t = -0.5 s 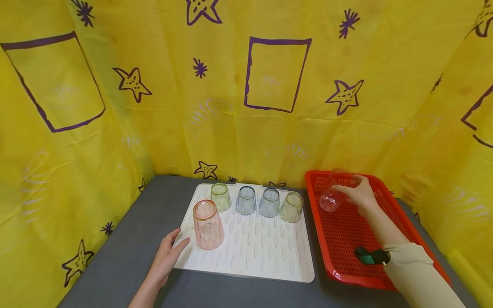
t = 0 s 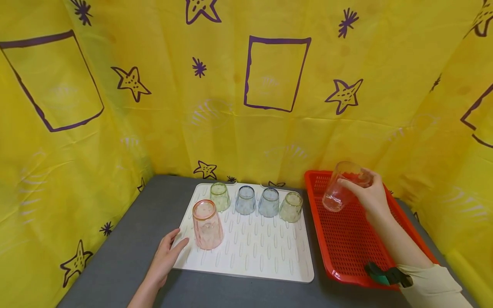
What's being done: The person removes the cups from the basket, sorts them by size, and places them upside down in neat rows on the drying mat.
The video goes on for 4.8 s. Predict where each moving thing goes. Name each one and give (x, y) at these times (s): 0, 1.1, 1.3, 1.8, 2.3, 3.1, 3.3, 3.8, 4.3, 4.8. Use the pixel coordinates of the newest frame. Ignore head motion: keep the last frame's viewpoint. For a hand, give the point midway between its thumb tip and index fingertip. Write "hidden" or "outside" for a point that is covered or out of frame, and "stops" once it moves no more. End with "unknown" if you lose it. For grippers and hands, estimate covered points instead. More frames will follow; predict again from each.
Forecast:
tall clear glass: (344, 187) (306, 210) (297, 215) (283, 232) (280, 238) (269, 245) (267, 247) (265, 248) (263, 237) (265, 235)
right hand: (352, 175) (314, 197) (303, 205) (287, 222) (282, 226) (270, 237) (267, 240) stops

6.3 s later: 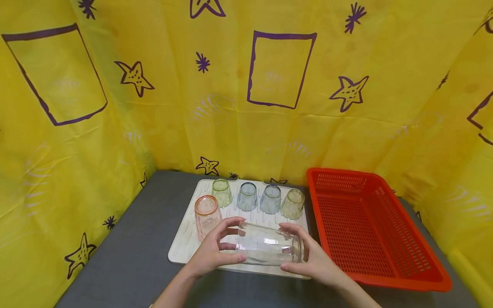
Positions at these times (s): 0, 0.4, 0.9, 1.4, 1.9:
tall clear glass: (268, 246) (266, 240) (263, 240) (265, 230) (254, 225)
left hand: (242, 239) (238, 237) (235, 236) (198, 232) (187, 232)
right hand: (279, 247) (280, 241) (278, 241) (277, 225) (253, 216)

